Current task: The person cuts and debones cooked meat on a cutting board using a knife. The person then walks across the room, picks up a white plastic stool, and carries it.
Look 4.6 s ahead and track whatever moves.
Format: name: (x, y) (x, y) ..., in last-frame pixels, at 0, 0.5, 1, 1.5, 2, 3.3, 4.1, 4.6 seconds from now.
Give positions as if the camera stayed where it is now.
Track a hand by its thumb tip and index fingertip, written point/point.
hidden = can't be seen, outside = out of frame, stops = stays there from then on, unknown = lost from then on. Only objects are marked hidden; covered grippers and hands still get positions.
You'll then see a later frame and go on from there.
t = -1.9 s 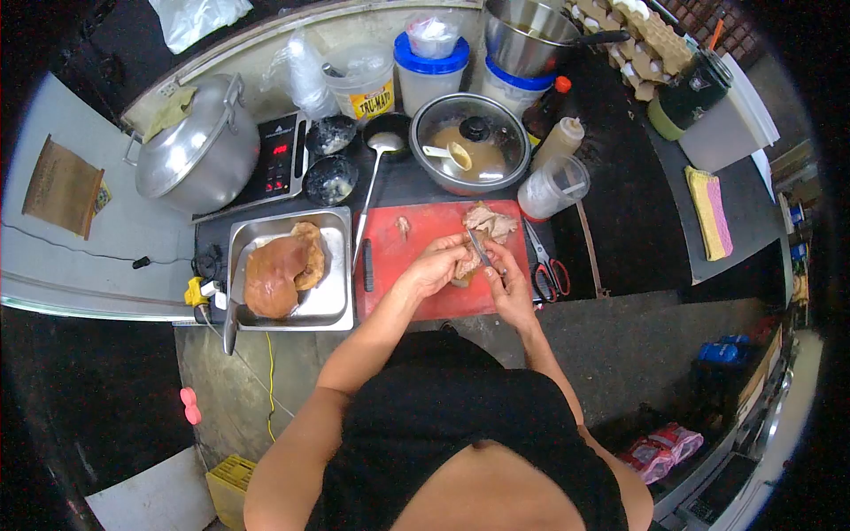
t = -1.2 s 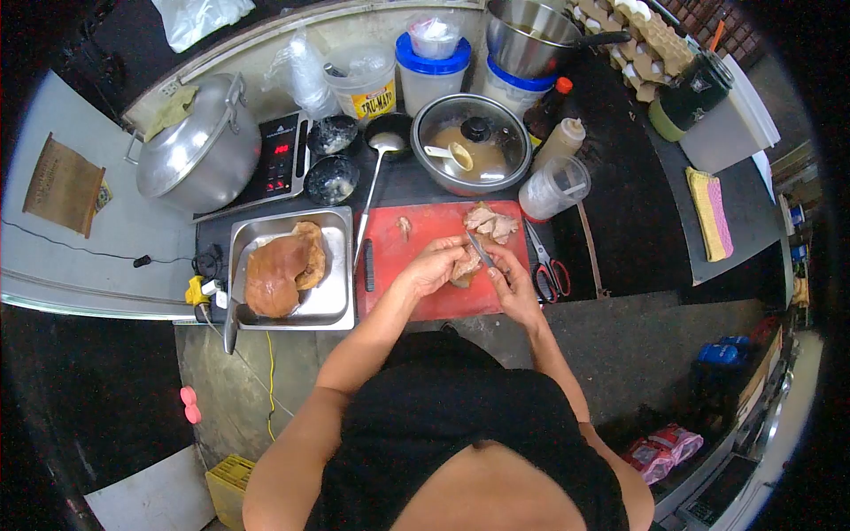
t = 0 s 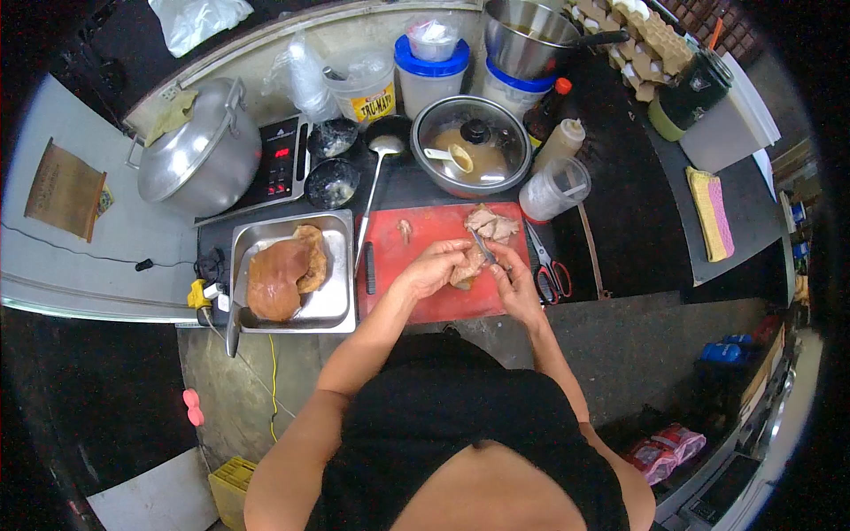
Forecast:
pale strip of cooked meat: (467, 265) (469, 265) (469, 265) (470, 263) (462, 248) stops
left hand: (465, 263)/(481, 248) (465, 264)/(482, 248) (465, 264)/(482, 247) (464, 263)/(481, 245) (459, 249)/(471, 227) (462, 236)/(464, 223) (467, 257)/(468, 238) (465, 254)/(466, 239)
right hand: (492, 264)/(490, 243) (493, 265)/(490, 243) (493, 265)/(491, 242) (497, 263)/(495, 241) (502, 260)/(501, 241) (471, 267)/(476, 252) (489, 265)/(489, 237) (498, 263)/(493, 240)

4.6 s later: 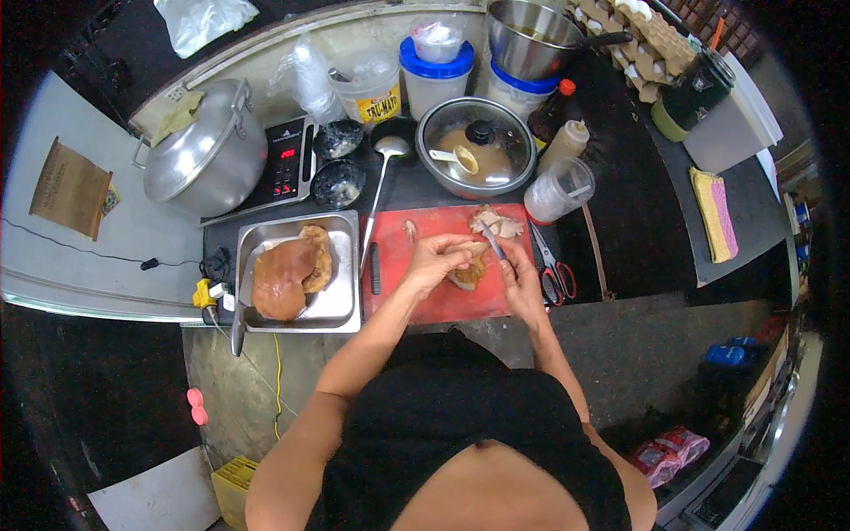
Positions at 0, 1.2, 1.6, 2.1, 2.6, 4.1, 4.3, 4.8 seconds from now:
black-handled kitchen knife: (499, 252) (484, 256) (485, 256) (485, 255) (491, 253) (483, 259) (502, 252) (505, 252)

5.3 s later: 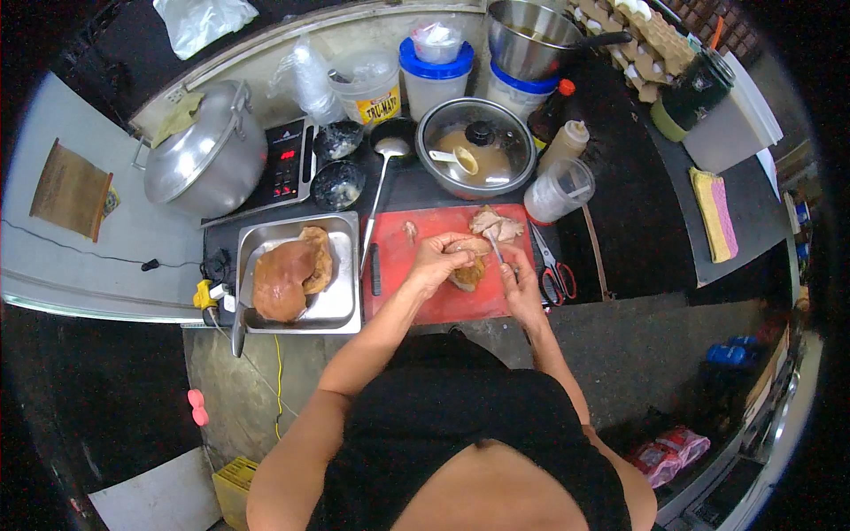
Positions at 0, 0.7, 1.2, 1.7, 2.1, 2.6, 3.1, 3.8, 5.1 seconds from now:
black-handled kitchen knife: (499, 255) (498, 255) (484, 259) (502, 260) (484, 263) (482, 257) (484, 255) (484, 258) (489, 268)
pale strip of cooked meat: (471, 246) (470, 248) (463, 248) (473, 250) (465, 251) (465, 252) (466, 250) (468, 247) (467, 262)
left hand: (471, 256)/(474, 240) (460, 240)/(467, 240) (473, 257)/(469, 236) (472, 255)/(475, 240) (469, 244)/(477, 238) (469, 248)/(474, 239) (470, 246)/(475, 241) (473, 248)/(475, 239) (470, 261)/(473, 251)

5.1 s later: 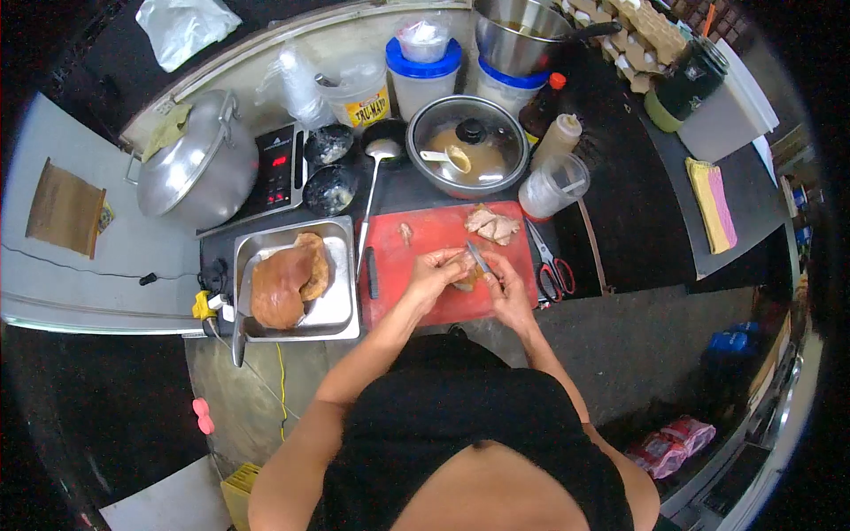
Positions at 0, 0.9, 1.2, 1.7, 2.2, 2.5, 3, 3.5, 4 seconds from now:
black-handled kitchen knife: (485, 268) (530, 290) (527, 287) (491, 266) (530, 306) (529, 313) (527, 338) (559, 329) (497, 298)
pale strip of cooked meat: (462, 263) (458, 224) stops
golden-brown chunk of cooked meat: (466, 280) (466, 280) (466, 280) (456, 260) (465, 261) (468, 266) (469, 265) (461, 266) (460, 266)
left hand: (465, 262)/(468, 251) (467, 219)/(460, 219) (468, 215)/(466, 217) (493, 269)/(490, 270) (498, 291)/(494, 285) (466, 278)/(467, 270) (455, 271)/(455, 265) (434, 264)/(433, 261) (435, 268)/(437, 259)
right hand: (488, 277)/(483, 254) (531, 302)/(532, 285) (529, 300)/(537, 277) (500, 285)/(512, 249) (523, 325)/(527, 323) (530, 322)/(526, 326) (529, 349)/(524, 354) (553, 347)/(554, 342) (508, 321)/(507, 307)

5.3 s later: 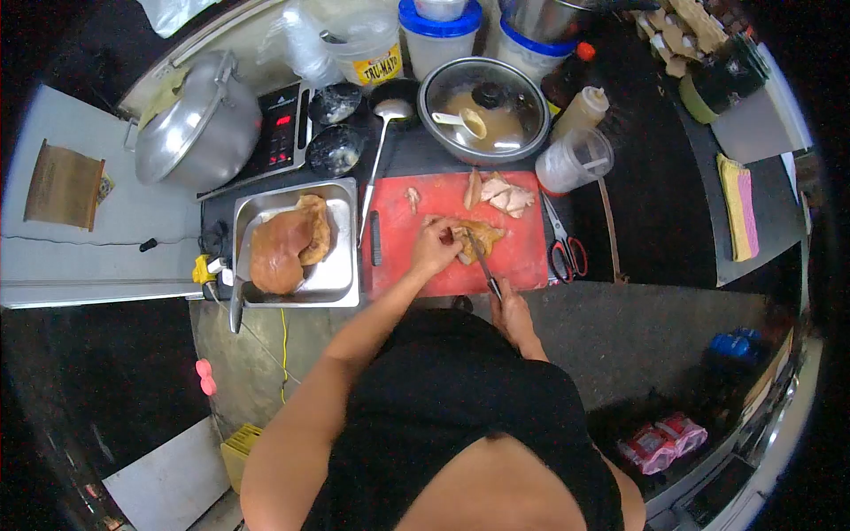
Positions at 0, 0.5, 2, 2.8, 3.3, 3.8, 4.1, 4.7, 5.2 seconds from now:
black-handled kitchen knife: (485, 268) (484, 269) (478, 261) (470, 249) (477, 263) (471, 253) (467, 245) (472, 256) (469, 249)
right hand: (496, 298)/(496, 278) (496, 303)/(496, 282) (485, 293)/(492, 279) (479, 279)/(484, 270) (484, 292)/(491, 281) (481, 284)/(487, 275) (476, 276)/(482, 268) (483, 289)/(491, 282) (480, 275)/(487, 268)

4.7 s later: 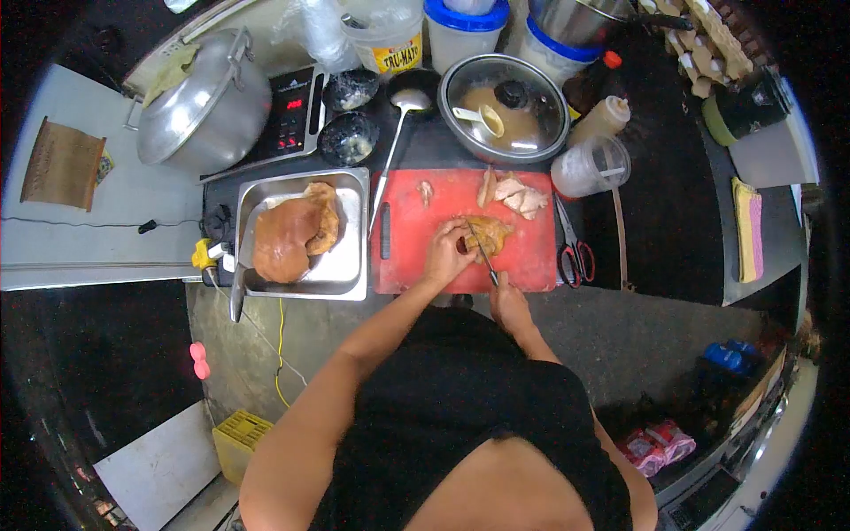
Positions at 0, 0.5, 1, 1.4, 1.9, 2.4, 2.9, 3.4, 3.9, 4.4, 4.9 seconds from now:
black-handled kitchen knife: (483, 255) (481, 248) (479, 246) (488, 261) (491, 269) (502, 281) (525, 242) (494, 237) (504, 225) (499, 236) (494, 237)
pinkish slice of cooked meat: hidden hidden hidden hidden hidden (460, 229) (467, 235) (474, 247) (474, 243) (464, 242) (460, 244)
left hand: (474, 248)/(467, 232) (473, 246)/(467, 232) (474, 248)/(468, 232) (476, 247)/(467, 233) (471, 247)/(466, 229) (465, 236)/(456, 223) (463, 225)/(474, 222) (474, 225)/(488, 222) (474, 222)/(488, 220) (480, 222)/(487, 224) (479, 222)/(486, 230)
right hand: (493, 289)/(501, 282) (491, 275)/(497, 268) (488, 270)/(493, 263) (497, 289)/(504, 281) (507, 310)/(513, 302) (522, 322)/(529, 316) (518, 266)/(523, 241) (509, 260)/(514, 223) (513, 250)/(513, 223) (512, 257)/(509, 225) (511, 260)/(500, 236)

